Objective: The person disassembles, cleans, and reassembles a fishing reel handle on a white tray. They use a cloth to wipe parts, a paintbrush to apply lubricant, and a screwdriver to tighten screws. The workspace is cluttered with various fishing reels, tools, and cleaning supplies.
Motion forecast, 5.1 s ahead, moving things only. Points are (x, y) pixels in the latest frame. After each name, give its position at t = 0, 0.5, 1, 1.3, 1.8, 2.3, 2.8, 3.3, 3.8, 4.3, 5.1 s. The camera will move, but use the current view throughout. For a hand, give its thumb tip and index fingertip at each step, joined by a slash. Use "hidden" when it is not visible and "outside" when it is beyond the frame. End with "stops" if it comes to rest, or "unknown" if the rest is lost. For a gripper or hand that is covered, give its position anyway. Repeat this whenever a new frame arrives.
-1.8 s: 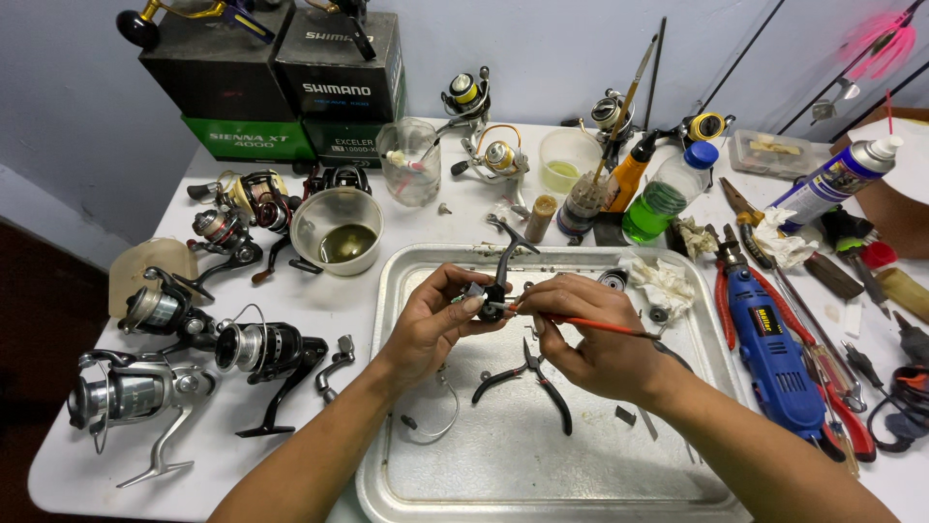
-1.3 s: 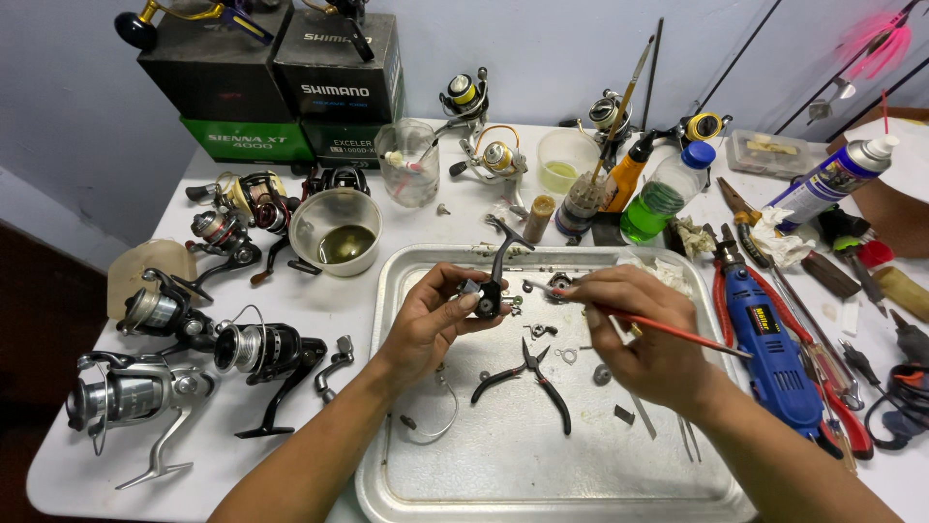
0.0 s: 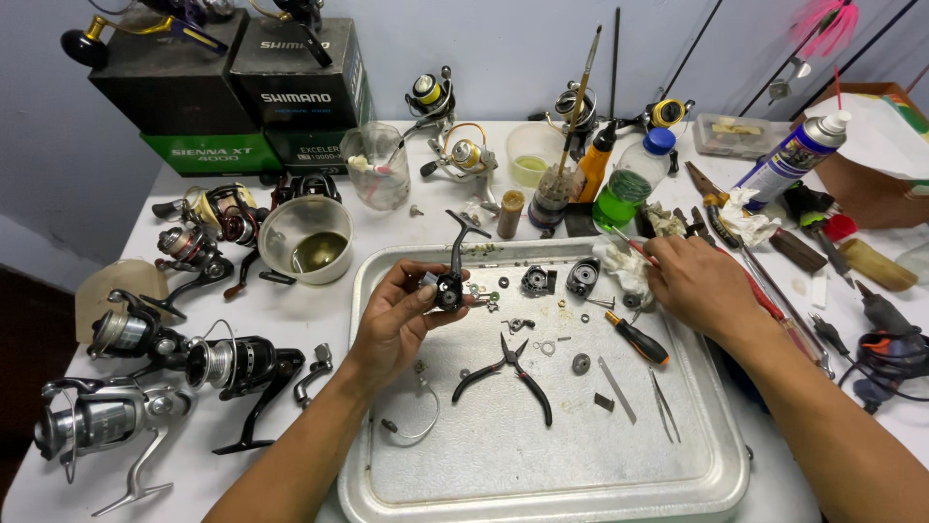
black fishing reel body: (450, 285) (441, 275) (421, 266) (422, 266) (425, 267) (436, 276) (460, 298) (460, 301) stops
red-handled paintbrush: (682, 273) (671, 272) (662, 272) stops
small metal ring bearing: (585, 317) (585, 317) (585, 317) (585, 317) (585, 317) (585, 322) (513, 305) hidden hidden hidden hidden
left hand: (430, 288)/(440, 268) (423, 278)/(427, 252) (405, 271)/(407, 247) (402, 268)/(412, 245) (405, 268)/(416, 243) (415, 274)/(431, 251) (440, 290)/(453, 277) (446, 295)/(452, 284) (444, 289)/(450, 280) (448, 294)/(451, 283) (454, 301)/(454, 289)
right hand: (646, 274)/(654, 258) (616, 286)/(620, 268) (565, 308)/(561, 292) (585, 285)/(587, 272) (600, 329)/(600, 314) (591, 327)/(595, 310) (518, 309)/(517, 302) (466, 309)/(465, 299) (478, 313)/(462, 302) (479, 305)/(468, 288) (477, 305)/(475, 279)

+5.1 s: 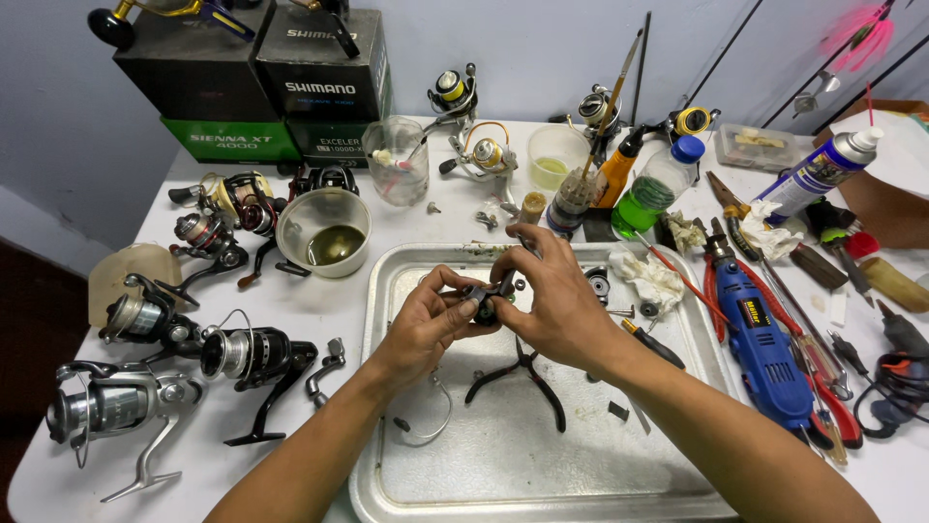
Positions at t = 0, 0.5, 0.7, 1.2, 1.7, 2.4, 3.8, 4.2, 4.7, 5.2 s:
black fishing reel body: (486, 304) (491, 305) (489, 308) (498, 319) (496, 316) (495, 311) (473, 281) (481, 293) (505, 369) (518, 362)
left hand: (475, 300)/(474, 287) (478, 301)/(480, 288) (472, 296)/(481, 285) (483, 313)/(484, 293) (484, 312)/(485, 293) (482, 306)/(486, 289) (452, 282)/(452, 265) (458, 292)/(461, 273) (496, 349)/(508, 339) (500, 361)/(507, 336)
right hand: (498, 305)/(497, 279) (497, 309)/(502, 285) (514, 313)/(499, 256) (518, 326)/(517, 259) (503, 314)/(509, 280) (500, 311)/(512, 285) (626, 257)/(624, 257) (626, 264)/(625, 261) stops

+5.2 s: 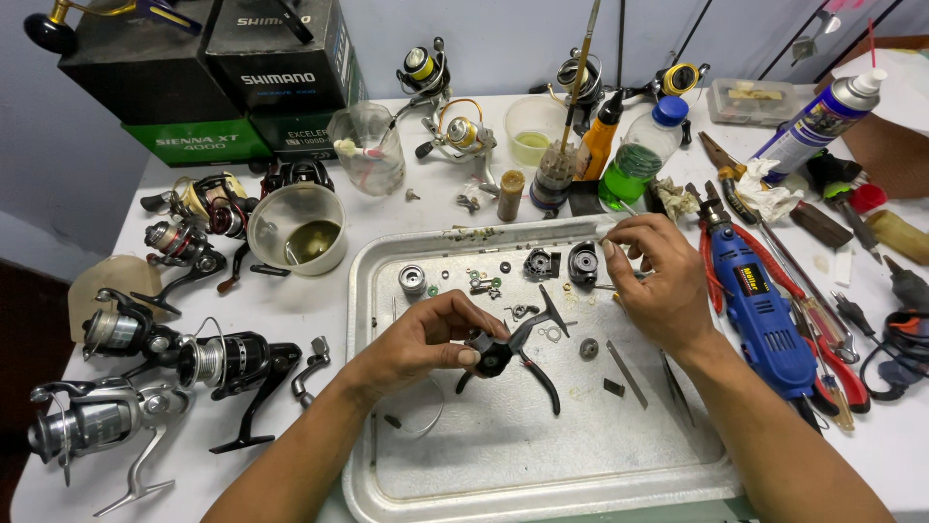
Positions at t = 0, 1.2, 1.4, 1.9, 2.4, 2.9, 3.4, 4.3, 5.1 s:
black fishing reel body: (496, 353) (441, 265) (440, 268) (431, 265) (438, 270) (438, 272) (446, 276) (456, 286) (457, 292)
blue-capped bottle of green liquid: (643, 154) (643, 154) (643, 154) (643, 154) (640, 155) (677, 153) (665, 151) stops
orange oil bottle with black nozzle: (598, 138) (598, 138) (598, 138) (598, 138) (598, 138) (598, 138) (598, 138) (631, 174) (522, 305)
left hand: (477, 354)/(486, 326) (417, 265)/(419, 247) (415, 267)/(418, 249) (403, 259)/(409, 243) (409, 265)/(418, 249) (408, 266)/(418, 250) (421, 276)/(423, 259) (430, 293)/(432, 270) (440, 284)/(439, 266)
right hand: (610, 241)/(608, 243) (641, 229)/(645, 223) (605, 221)/(606, 216) (592, 193)/(600, 184) (616, 167)/(674, 117) (658, 159)/(709, 125) (586, 181)/(613, 157) (588, 189)/(612, 163) (548, 337)/(547, 300)

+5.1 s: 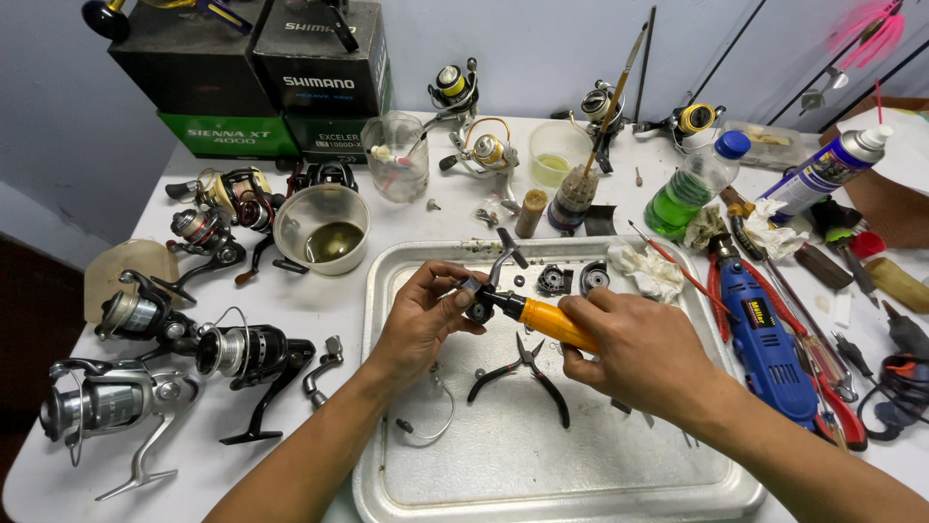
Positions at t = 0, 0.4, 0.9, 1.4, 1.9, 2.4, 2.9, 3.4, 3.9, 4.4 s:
black fishing reel body: (482, 301) (481, 304) (482, 303) (482, 304) (478, 295) (479, 296) (475, 297) (479, 299) (483, 307) (501, 312)
orange oil bottle with black nozzle: (544, 318) (538, 324) (535, 323) (535, 326) (559, 331) (677, 228) (629, 146) (621, 157) stops
left hand: (466, 291)/(465, 274) (469, 290)/(474, 275) (470, 288)/(474, 274) (473, 291)/(476, 276) (460, 279)/(468, 267) (461, 293)/(468, 274) (453, 286)/(466, 269) (457, 288)/(466, 273) (460, 295)/(467, 281) (485, 310)/(498, 279)
right hand: (567, 352)/(569, 315) (560, 359)/(572, 329) (556, 361)/(571, 335) (558, 361)/(572, 338) (575, 371)/(583, 335) (656, 264)/(673, 234) (617, 167)/(629, 147) (602, 185)/(645, 152) (607, 292)/(617, 240) (539, 302)/(544, 257)

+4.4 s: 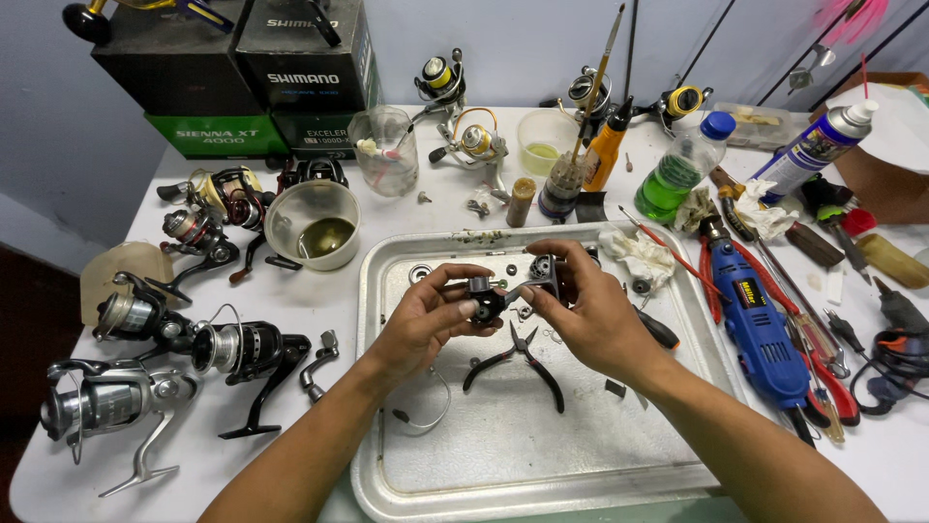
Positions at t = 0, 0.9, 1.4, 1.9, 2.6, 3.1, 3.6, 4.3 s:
black fishing reel body: (491, 302) (494, 306) (460, 279) (452, 274) (375, 240) (381, 242) (417, 266) (419, 268)
left hand: (474, 301)/(487, 270) (478, 299)/(492, 274) (437, 268)/(447, 256) (428, 271)/(429, 255) (349, 243)/(347, 221) (361, 245)/(365, 214) (399, 258)/(403, 239) (404, 258)/(410, 237)
right hand: (528, 291)/(532, 246) (531, 287)/(530, 253) (588, 246)/(591, 226) (618, 288)/(621, 272) (590, 281)/(597, 269) (648, 245)/(651, 237) (662, 259)/(668, 242) (648, 283)/(649, 265)

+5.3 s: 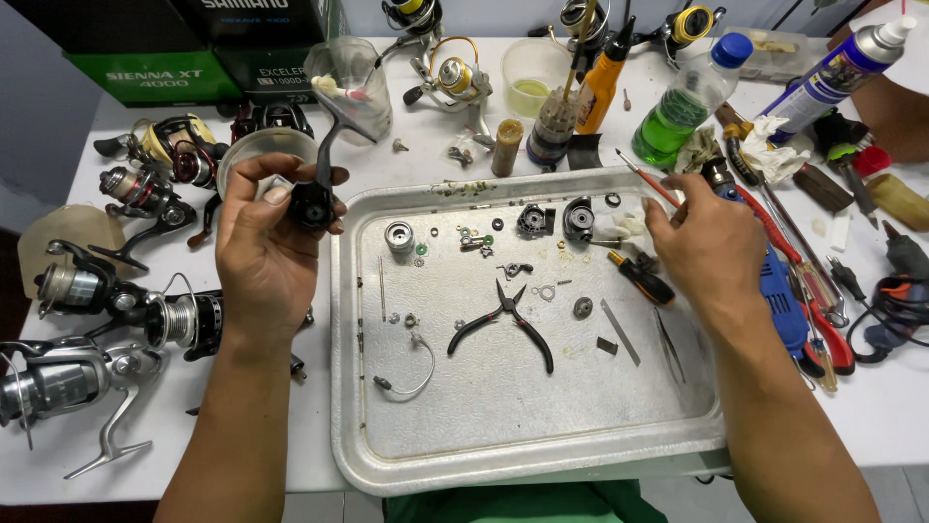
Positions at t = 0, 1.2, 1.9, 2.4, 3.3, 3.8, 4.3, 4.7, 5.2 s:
black fishing reel body: (314, 198) (269, 201) (368, 223) (494, 321) (503, 364) stops
black-handled needle-nose pliers: (507, 312) (575, 191) (493, 314) stops
crumpled white wiping cloth: (631, 227) (631, 227) (631, 227) (631, 227) (631, 227) (631, 227) (641, 214) (636, 201) (636, 201)
left hand: (285, 197)/(288, 164) (239, 196)/(229, 166) (345, 223)/(344, 188) (503, 319)/(508, 291) (445, 260)/(444, 249) (413, 233)/(412, 223) (399, 213)/(397, 203) (405, 221)/(400, 207) (462, 261)/(454, 234)
right hand: (644, 200)/(667, 184) (602, 225)/(615, 207) (530, 320)/(542, 309) (548, 313)/(530, 278) (544, 355)/(531, 323) (648, 261)/(656, 240) (658, 244)/(667, 234) (648, 268)/(636, 242) (627, 256)/(611, 234)

